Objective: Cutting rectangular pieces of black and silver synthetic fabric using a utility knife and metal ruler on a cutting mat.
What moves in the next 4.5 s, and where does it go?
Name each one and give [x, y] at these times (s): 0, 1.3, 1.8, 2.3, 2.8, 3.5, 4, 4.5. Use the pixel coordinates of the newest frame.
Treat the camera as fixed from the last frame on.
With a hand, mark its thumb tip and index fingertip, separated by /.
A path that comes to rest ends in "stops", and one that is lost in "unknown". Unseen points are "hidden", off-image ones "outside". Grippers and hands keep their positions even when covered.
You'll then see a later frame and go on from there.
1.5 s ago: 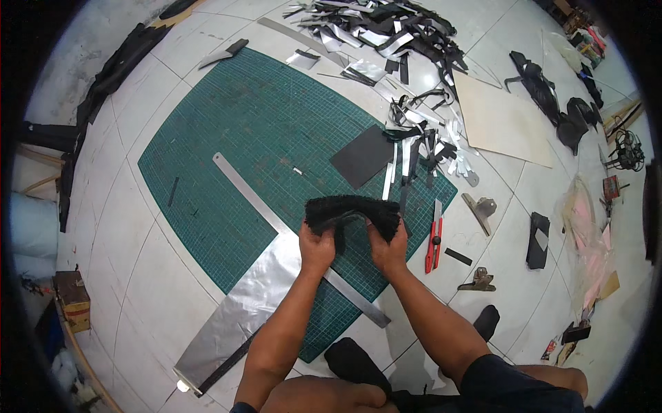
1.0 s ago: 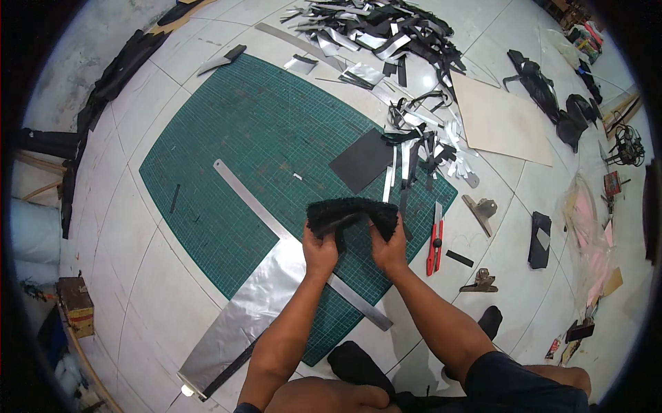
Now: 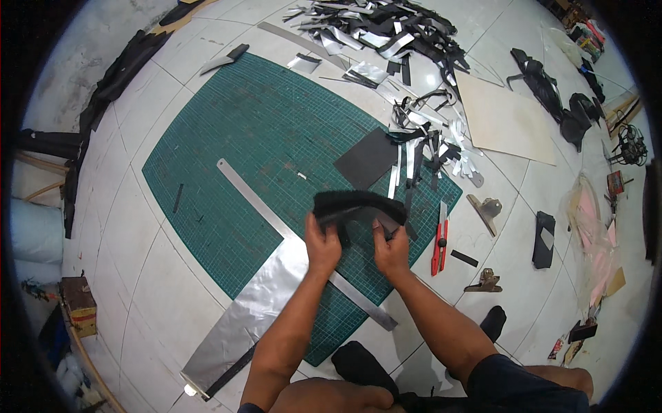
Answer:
small stack of black and silver fabric rectangles: [359, 205] [356, 219] [356, 214] [353, 217] [345, 219] [352, 221] stops
black rectangular template: [366, 160] [366, 160] [366, 160] [366, 160] [366, 160] [366, 160] [364, 163] [380, 141]
left hand: [332, 216]/[326, 204] [335, 204]/[329, 186] [336, 203]/[330, 185] [335, 203]/[328, 185] [300, 198]/[288, 180] [343, 251]/[328, 225] stops
right hand: [374, 221]/[380, 211] [360, 237]/[365, 237] [352, 244]/[345, 231] [354, 249]/[343, 232] [354, 250]/[343, 233] [354, 250]/[344, 232] [375, 160]/[356, 133] [383, 128]/[379, 110]

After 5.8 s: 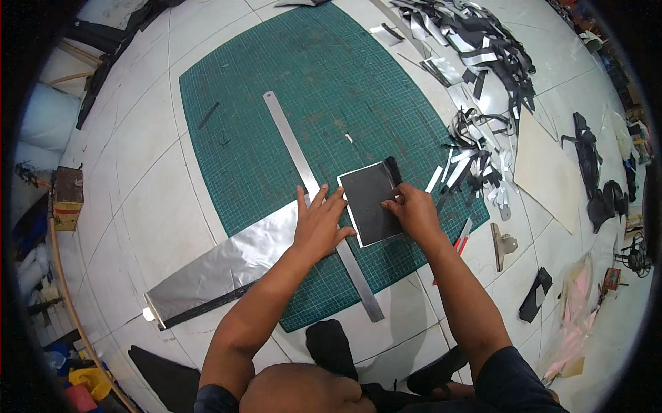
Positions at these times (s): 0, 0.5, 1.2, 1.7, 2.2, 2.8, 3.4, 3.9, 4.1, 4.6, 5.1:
long metal ruler: [322, 208] [322, 208] [322, 208] [322, 208] [315, 207] [399, 304] [408, 208] [379, 202] stops
left hand: [353, 230]/[345, 201] [354, 232]/[346, 198] [363, 224]/[351, 187] [367, 223]/[370, 181] [360, 220]/[368, 180] [367, 206]/[363, 172] [367, 221]/[363, 176] [371, 220]/[365, 170] [370, 220]/[366, 168] stops
right hand: [386, 203]/[397, 193] [385, 205]/[397, 196] [383, 204]/[396, 197] [388, 201]/[402, 196] [350, 294]/[364, 267] [469, 350]/[484, 340] [430, 304]/[440, 291] [403, 286]/[414, 273] stops

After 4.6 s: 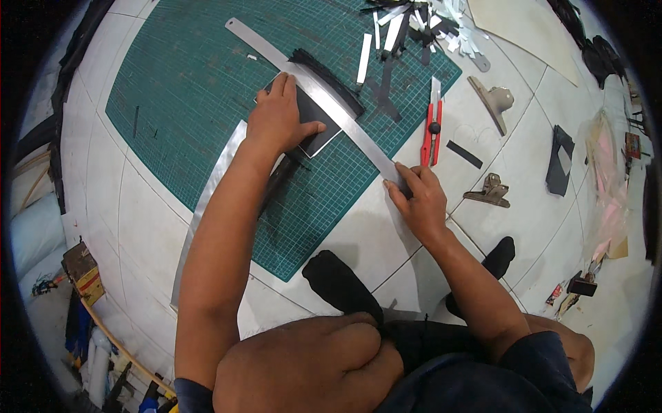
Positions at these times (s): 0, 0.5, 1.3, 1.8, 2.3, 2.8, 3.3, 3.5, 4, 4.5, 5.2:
long metal ruler: [326, 102] [325, 104] [323, 103] [333, 110] [331, 109] [328, 111] [332, 112] [330, 112] [326, 117] [332, 111] [331, 114]
red utility knife: [433, 124] [433, 124] [433, 124] [432, 116] [319, 84] [308, 75] [343, 104] [383, 149] [314, 70] [323, 72] [309, 75]
bunch of black and silver fabric offcuts: hidden hidden hidden hidden hidden hidden hidden hidden [291, 62] [322, 54] [322, 54]
left hand: [319, 126]/[288, 73] [321, 125]/[286, 73] [333, 121]/[286, 76] [339, 123]/[293, 75] [331, 125]/[289, 75] [326, 127]/[289, 75] [334, 125]/[290, 74] [337, 124]/[289, 73] [331, 127]/[286, 78] stops
right hand: [390, 182]/[400, 163] [389, 183]/[398, 163] [389, 184]/[399, 163] [420, 129]/[438, 113] [336, 112]/[346, 101] [324, 104]/[330, 88] [363, 132]/[365, 120] [402, 174]/[403, 163] [316, 94]/[320, 85] [340, 104]/[350, 90] [325, 98]/[329, 86]

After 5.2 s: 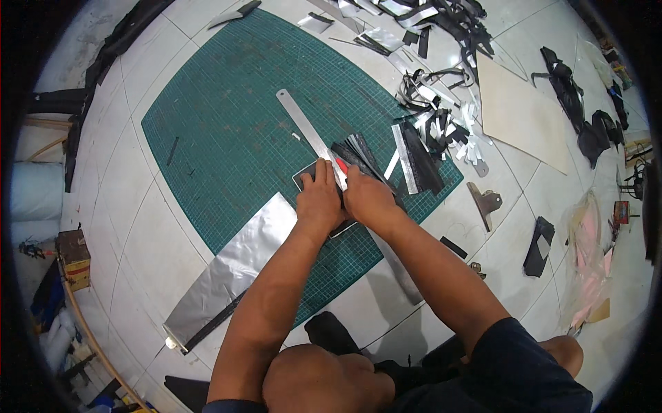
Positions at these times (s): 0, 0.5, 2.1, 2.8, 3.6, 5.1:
long metal ruler: [351, 196] [351, 195] [349, 194] [354, 199] [349, 196] [386, 171]
red utility knife: [343, 167] [390, 236] [341, 165] [379, 172] [400, 169] [456, 216]
left hand: [349, 209]/[324, 159] [356, 210]/[325, 155] [347, 207]/[325, 157] [352, 209]/[324, 155] [350, 214]/[317, 162] [321, 195]/[306, 158]
right hand: [351, 186]/[355, 175] [400, 253]/[404, 244] [351, 188]/[355, 176] [376, 200]/[388, 184] [386, 192]/[406, 177] [444, 224]/[459, 214]

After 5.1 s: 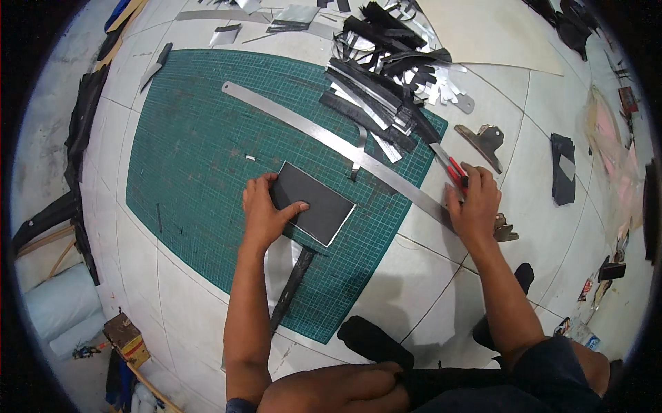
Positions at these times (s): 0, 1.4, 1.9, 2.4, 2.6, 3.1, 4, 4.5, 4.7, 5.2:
small stack of black and silver fabric rectangles: [312, 205] [313, 201] [318, 200] [323, 221] [334, 252] [376, 246] [594, 156] [557, 161] [564, 171] [564, 171]
black rectangular template: [312, 203] [409, 247] [411, 249] stops
left hand: [303, 204]/[273, 174] [294, 192]/[271, 172] [291, 187]/[273, 173] [277, 233]/[282, 219] [291, 253]/[294, 241] [346, 245]/[341, 226] [309, 262]/[303, 257] [291, 301]/[288, 294] [294, 303]/[290, 295] [283, 312]/[274, 305]
right hand: [444, 185]/[457, 168] [437, 240]/[442, 231] [419, 239]/[428, 221] [387, 243]/[399, 208] [368, 241]/[377, 193] [398, 235]/[397, 210] [588, 174]/[590, 165] [549, 190]/[552, 173] [555, 194]/[566, 169] [546, 154]/[563, 139]

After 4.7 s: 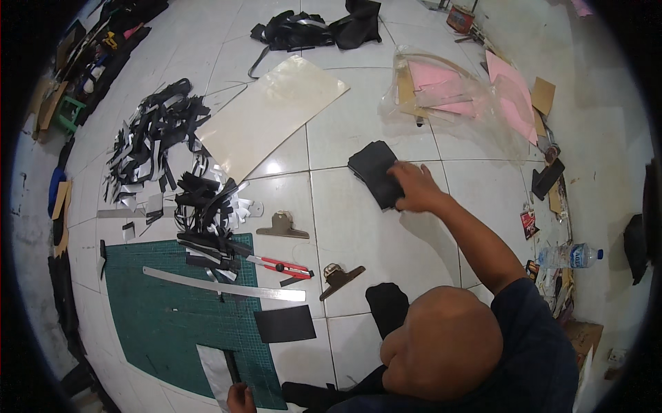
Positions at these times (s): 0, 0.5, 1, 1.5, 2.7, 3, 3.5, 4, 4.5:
long metal ruler: [218, 287] [218, 287] [218, 287] [218, 287] [218, 287] [218, 287] [218, 287] [219, 282] [192, 327]
long clipped stack of silver fabric strips: [220, 384] [220, 384] [231, 411] [231, 407] [227, 387] [227, 379] [218, 375] [216, 374] [215, 381]
left hand: [246, 389]/[244, 384] [246, 398]/[240, 395] [233, 380]/[217, 378] [236, 362]/[220, 361] [238, 363]/[220, 360] [236, 357]/[219, 354] [231, 361]/[217, 356] [227, 361]/[208, 356] [222, 360]/[206, 357]
right hand: [396, 197]/[393, 167] [367, 173]/[381, 141] [253, 257]/[237, 236] [223, 349]/[217, 331] [212, 314]/[213, 303] [213, 303]/[214, 292] [209, 304]/[208, 289] [251, 286]/[251, 272] [245, 335]/[243, 323]

